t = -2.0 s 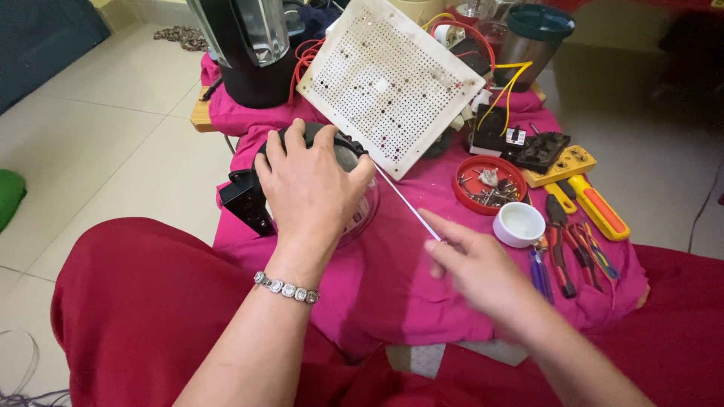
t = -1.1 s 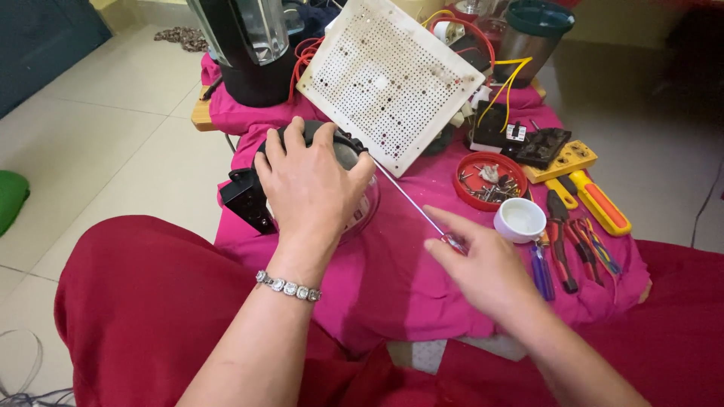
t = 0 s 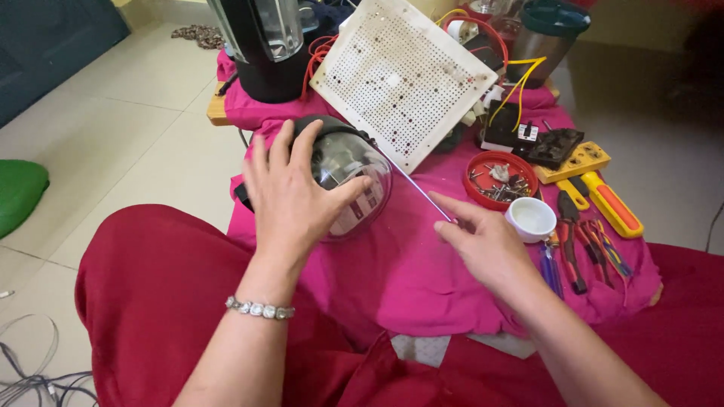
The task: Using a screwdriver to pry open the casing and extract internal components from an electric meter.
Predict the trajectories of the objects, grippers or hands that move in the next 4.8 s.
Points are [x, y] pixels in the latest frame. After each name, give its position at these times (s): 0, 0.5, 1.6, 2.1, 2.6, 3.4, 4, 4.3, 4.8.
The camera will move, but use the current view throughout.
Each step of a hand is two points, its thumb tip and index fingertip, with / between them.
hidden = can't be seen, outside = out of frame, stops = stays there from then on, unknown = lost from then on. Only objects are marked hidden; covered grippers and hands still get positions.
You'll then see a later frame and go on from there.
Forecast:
long red-handled screwdriver: [431, 201] [431, 193] [387, 259] [384, 264] [372, 277] [371, 273] [372, 274] [378, 288] [378, 279]
left hand: [369, 184]/[315, 125] [359, 152]/[339, 118] [319, 128]/[303, 119] [321, 129]/[301, 120] [321, 129]/[303, 120] [322, 136]/[298, 134] stops
right hand: [442, 229]/[433, 198] [440, 220]/[431, 190] [411, 284]/[393, 266] [402, 286]/[388, 270] [401, 285]/[363, 277] [385, 302]/[376, 274] [389, 308]/[370, 272] [399, 299]/[379, 286] [394, 311]/[378, 274]

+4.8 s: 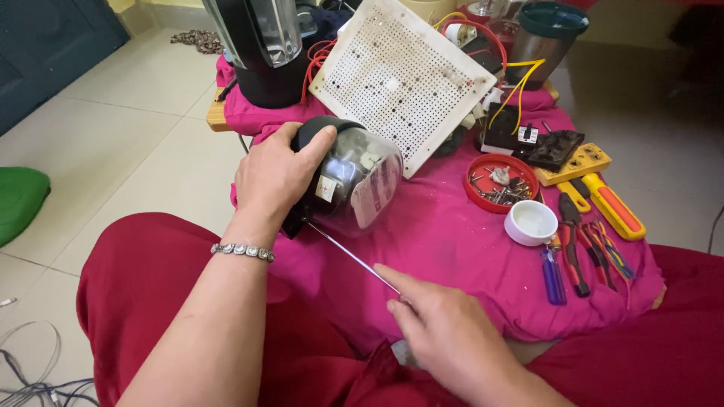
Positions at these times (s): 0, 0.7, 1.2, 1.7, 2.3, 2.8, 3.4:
left hand: [328, 135]/[306, 134] [329, 136]/[306, 138] [393, 187]/[345, 110] [370, 137]/[315, 108] stops
right hand: [397, 311]/[382, 275] [399, 308]/[383, 273] [398, 300]/[371, 278] [404, 299]/[371, 271] [390, 303]/[378, 266] [375, 311]/[357, 287] [394, 290]/[367, 271]

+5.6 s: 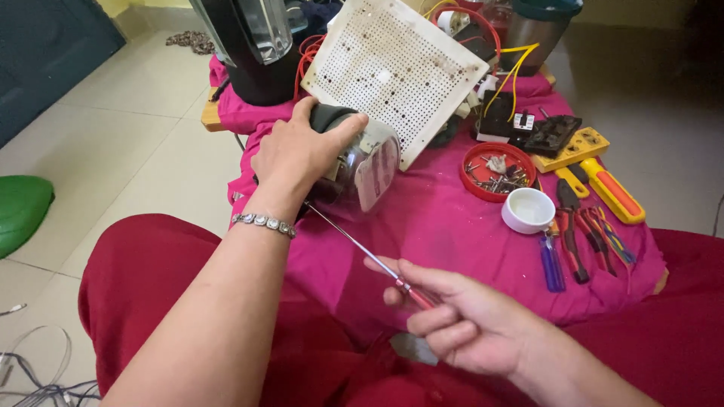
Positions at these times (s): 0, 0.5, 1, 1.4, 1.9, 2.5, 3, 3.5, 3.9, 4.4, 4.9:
long red-handled screwdriver: [381, 263] [383, 264] [387, 264] [387, 253] [388, 255] [386, 252] [388, 249] [388, 247] [384, 266] [389, 262] [390, 266]
right hand: [407, 271]/[383, 268] [408, 278]/[378, 262] [410, 276]/[382, 262] [406, 276]/[383, 255] [408, 276]/[390, 258] [408, 275]/[394, 249] [411, 280]/[394, 246] [410, 274]/[390, 243] [408, 278]/[382, 267] [410, 272]/[395, 271] [408, 272]/[382, 265]

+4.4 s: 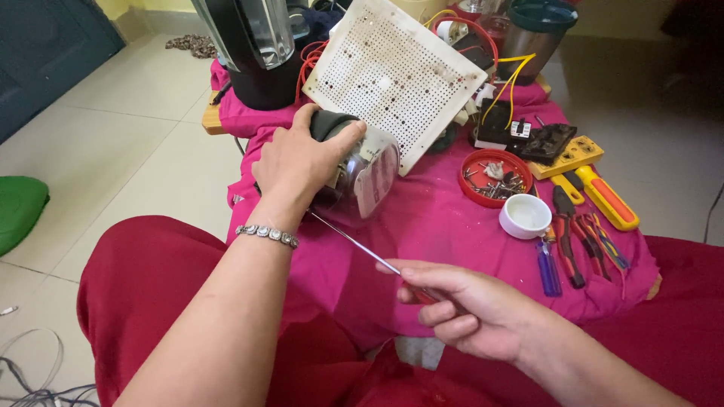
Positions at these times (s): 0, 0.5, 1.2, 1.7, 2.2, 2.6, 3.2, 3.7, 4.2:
long red-handled screwdriver: [388, 266] [390, 270] [391, 264] [393, 254] [389, 259] [393, 250] [393, 263] [392, 255] [394, 255]
right hand: [409, 275]/[395, 275] [407, 276]/[381, 268] [407, 276]/[385, 274] [416, 268]/[395, 260] [415, 273]/[395, 276] [417, 271]/[400, 252] [413, 266]/[395, 276] [412, 278]/[396, 257] [414, 277]/[402, 258]

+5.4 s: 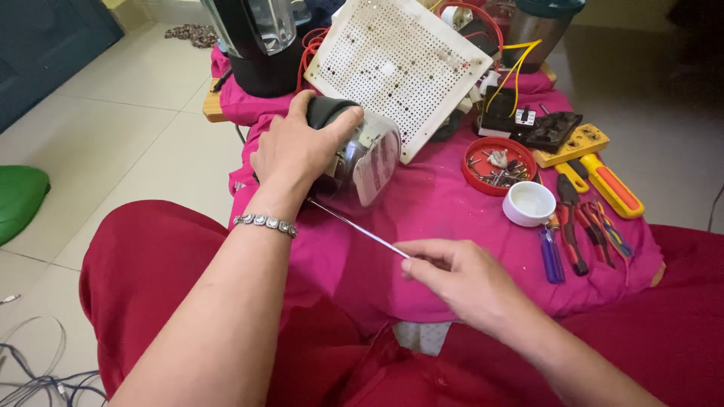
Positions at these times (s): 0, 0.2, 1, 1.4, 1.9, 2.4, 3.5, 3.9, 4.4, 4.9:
long red-handled screwdriver: [394, 248] [396, 242] [397, 237] [396, 243] [394, 237] [393, 238] [414, 234] stops
small metal screw: [310, 200] [310, 200] [310, 200] [310, 200] [310, 200] [310, 200] [310, 200] [308, 206] [315, 211] [469, 164]
right hand: [413, 268]/[397, 253] [414, 265]/[404, 246] [418, 253]/[409, 237] [418, 251]/[407, 271] [398, 248]/[393, 252] [392, 245]/[391, 242] [402, 234]/[397, 229] [323, 207]/[319, 213] [338, 214]/[331, 221] [483, 172]/[484, 167]

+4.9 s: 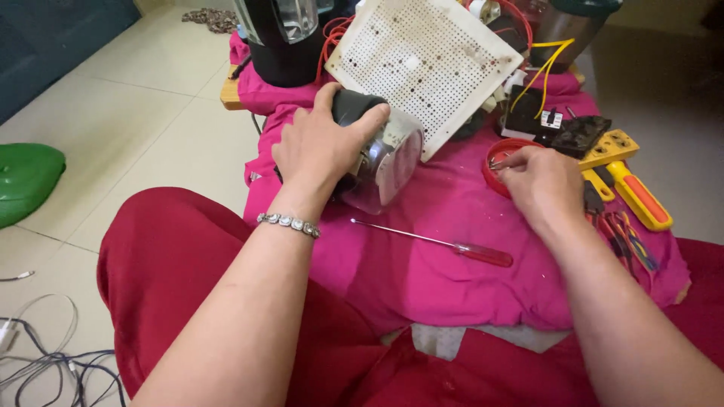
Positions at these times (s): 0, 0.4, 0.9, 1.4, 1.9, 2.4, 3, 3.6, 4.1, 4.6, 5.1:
electric meter with clear dome cover: [362, 148] [361, 148] [358, 153] [354, 156] [346, 157] [346, 154] stops
long red-handled screwdriver: [432, 240] [432, 240] [432, 240] [432, 240] [432, 240] [470, 243] [468, 214] [466, 206] stops
left hand: [386, 110]/[336, 87] [384, 112]/[336, 87] [368, 125]/[340, 91] [364, 127]/[334, 93] [380, 112]/[350, 88] [371, 110]/[354, 83] [378, 109]/[361, 85] stops
right hand: [507, 173]/[507, 168] [532, 157]/[528, 148] [393, 174]/[437, 139] [384, 189]/[405, 143] [408, 220]/[425, 169] [494, 263]/[498, 264] [485, 245]/[473, 236] [486, 232]/[473, 226] [487, 228]/[474, 224] [490, 227]/[476, 211] [481, 234]/[475, 207]

